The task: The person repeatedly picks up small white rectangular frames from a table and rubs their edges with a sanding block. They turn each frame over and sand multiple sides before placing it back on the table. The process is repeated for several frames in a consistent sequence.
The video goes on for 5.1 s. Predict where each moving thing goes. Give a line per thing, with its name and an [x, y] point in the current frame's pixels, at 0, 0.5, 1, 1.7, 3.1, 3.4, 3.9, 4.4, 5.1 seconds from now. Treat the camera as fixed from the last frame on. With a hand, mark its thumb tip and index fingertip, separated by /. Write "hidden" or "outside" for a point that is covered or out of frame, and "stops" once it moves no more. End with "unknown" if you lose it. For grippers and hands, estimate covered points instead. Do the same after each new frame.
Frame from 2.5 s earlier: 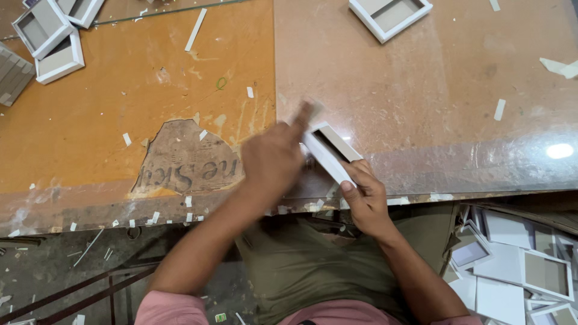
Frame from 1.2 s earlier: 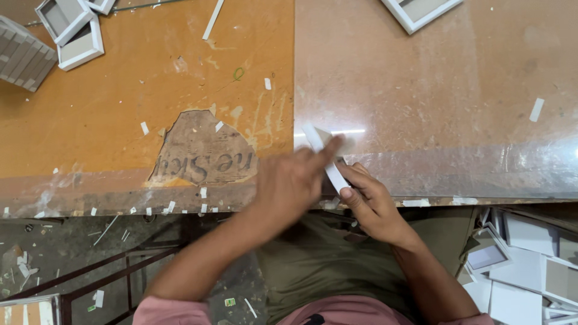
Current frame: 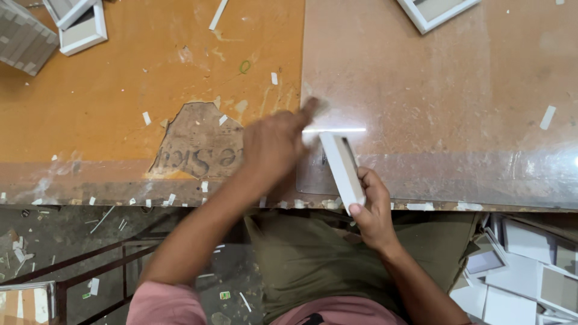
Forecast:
flat beige sanding stick: [316, 108] [352, 179] [318, 109] [360, 161] [308, 184] [301, 170] [327, 136] [333, 183] [327, 183]
white cardboard box frame: [343, 172] [359, 172] [361, 178] [352, 155] hidden hidden hidden hidden hidden
white cardboard box frame: [437, 5] [437, 5] [437, 5] [437, 5] [437, 5] outside [361, 156] [365, 156] [370, 166]
left hand: [302, 124]/[317, 98] [334, 192]/[353, 165] [317, 123]/[314, 100] [352, 170]/[358, 162] [292, 190]/[301, 177] [289, 178]/[293, 165] [315, 147]/[325, 131] [317, 189]/[333, 175] [306, 190]/[325, 174]
right hand: [351, 206]/[347, 176] [344, 217]/[354, 169] [389, 198]/[358, 168] [338, 197]/[405, 148] unknown

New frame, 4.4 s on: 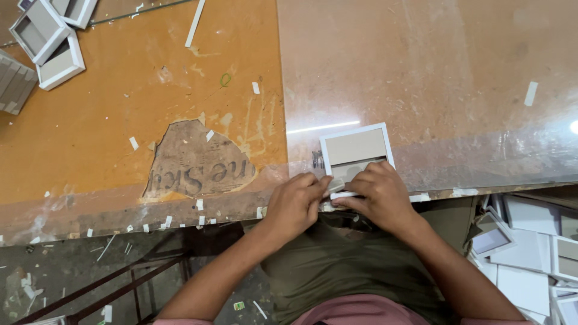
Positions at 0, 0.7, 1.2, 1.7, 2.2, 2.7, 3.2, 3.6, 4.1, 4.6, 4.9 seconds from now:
flat beige sanding stick: [332, 185] [326, 186] [339, 182] [320, 152] [316, 153] [325, 169] [323, 203] [303, 162] [337, 139] [349, 154] [384, 279]
white cardboard box frame: [358, 159] [363, 171] [376, 169] [367, 164] [358, 168] [356, 181] [362, 188] [355, 196] [345, 196] [345, 191] [342, 191]
left hand: [317, 192]/[331, 176] [307, 195]/[324, 177] [320, 186]/[342, 174] [305, 162]/[317, 145] [304, 169]/[313, 151] [309, 181]/[320, 164] [301, 205]/[318, 193] [294, 177]/[295, 156] [319, 159]/[331, 126] [330, 176]/[346, 148] [363, 278]/[390, 256]
right hand: [339, 205]/[346, 187] [364, 220]/[384, 192] [375, 207]/[386, 189] [366, 208]/[359, 164] [359, 214]/[350, 176] [356, 235]/[352, 190] [363, 233]/[348, 199] [358, 203]/[342, 174] [359, 172]/[337, 158] [361, 166]/[340, 164] [359, 166]/[338, 149]

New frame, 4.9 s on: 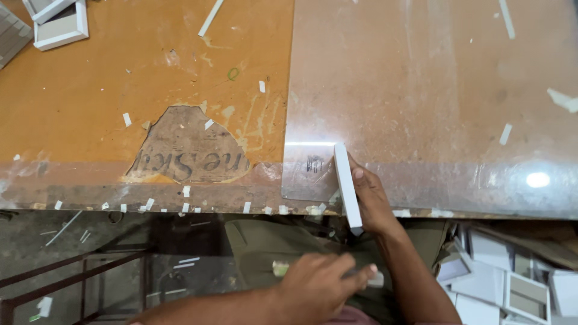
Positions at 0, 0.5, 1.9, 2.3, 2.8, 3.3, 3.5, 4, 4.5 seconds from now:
flat beige sanding stick: [372, 279] [324, 127] [304, 120] [364, 203] [331, 134] [348, 184] [362, 205] [298, 115] [356, 115]
white cardboard box frame: [348, 188] [352, 201] [344, 184] [339, 170] [339, 175] [342, 168] [334, 170] [349, 182] [359, 150]
left hand: [352, 277]/[381, 258] [314, 147]/[328, 121] [303, 127]/[305, 108] [356, 209]/[365, 189] [323, 157]/[328, 136] [338, 193]/[347, 174] [346, 213]/[358, 191] [302, 133]/[300, 115] [338, 125]/[350, 111]
right hand: [358, 172]/[338, 154] [360, 194]/[337, 175] [357, 232]/[351, 215] [356, 218]/[347, 203] [349, 211]/[338, 193] [342, 218]/[341, 187] [349, 209]/[346, 176] [393, 194]/[357, 174] [357, 194]/[402, 128]

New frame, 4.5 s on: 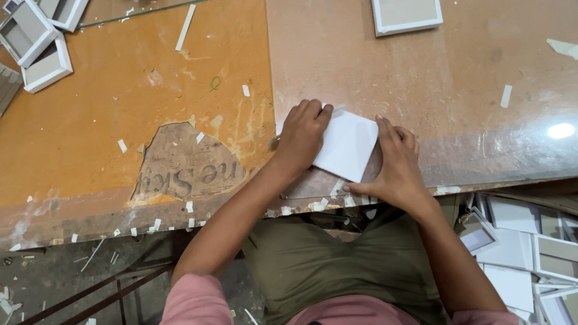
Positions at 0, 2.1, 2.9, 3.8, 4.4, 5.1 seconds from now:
flat beige sanding stick: [335, 111] [295, 97] [324, 108] [239, 90] [246, 83] [330, 132]
white cardboard box frame: [407, 11] [407, 11] [359, 129] outside outside hidden
white cardboard box frame: hidden hidden hidden outside [346, 49] [358, 138]
left hand: [319, 123]/[329, 108] [289, 107]/[288, 97] [314, 116]/[315, 102] [242, 103]/[232, 97] [248, 101]/[242, 91] [319, 144]/[325, 130]

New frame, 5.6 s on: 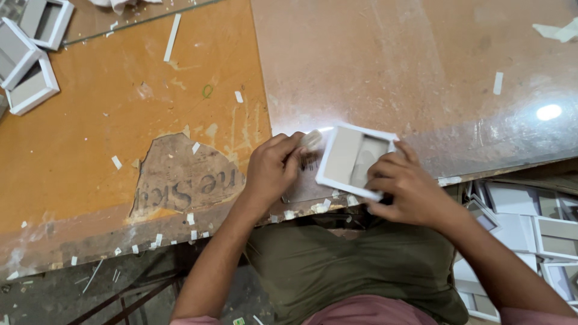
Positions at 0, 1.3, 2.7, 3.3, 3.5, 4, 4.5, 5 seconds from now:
flat beige sanding stick: [311, 141] [324, 170] [345, 209] [343, 143] [348, 144] [325, 203] [336, 107] [364, 127]
white cardboard box frame: [358, 162] [361, 157] [356, 173] [363, 180] [363, 181] [363, 177] [368, 162] [376, 172]
left hand: [302, 151]/[304, 137] [317, 178]/[317, 165] [323, 212]/[335, 197] [326, 149]/[336, 139] [337, 145]/[346, 137] [309, 206]/[321, 195] [331, 119]/[330, 106] [350, 142]/[354, 122]
right hand: [363, 207]/[370, 190] [338, 191]/[359, 149] [348, 217]/[347, 173] [375, 224]/[353, 199] [373, 221]/[356, 201] [367, 216]/[357, 202] [372, 202]/[365, 188] [384, 154]/[359, 139]

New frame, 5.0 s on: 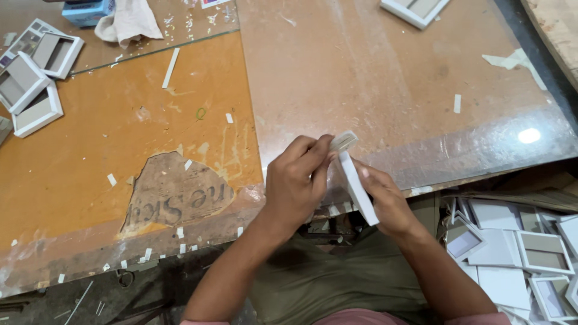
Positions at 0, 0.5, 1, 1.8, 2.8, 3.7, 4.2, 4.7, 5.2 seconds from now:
flat beige sanding stick: [341, 143] [370, 208] [325, 162] [349, 185] [328, 180] [349, 197] [327, 185] [276, 120] [291, 145]
white cardboard box frame: [358, 188] [356, 177] [337, 161] [332, 171] [321, 179] [332, 183] [318, 176] [322, 184] [316, 187]
left hand: [330, 156]/[333, 138] [347, 218]/[361, 204] [314, 172]/[315, 155] [327, 198]/[336, 175] [315, 189]/[321, 172] [312, 205]/[330, 173] [301, 203]/[324, 176] [284, 145]/[283, 123] [279, 168]/[288, 134]
right hand: [364, 171]/[342, 158] [364, 165]/[346, 148] [358, 194]/[345, 175] [354, 204]/[337, 194] [339, 208]/[328, 185] [355, 213]/[336, 182] [339, 213]/[325, 192] [350, 207]/[331, 191] [336, 215]/[324, 192]

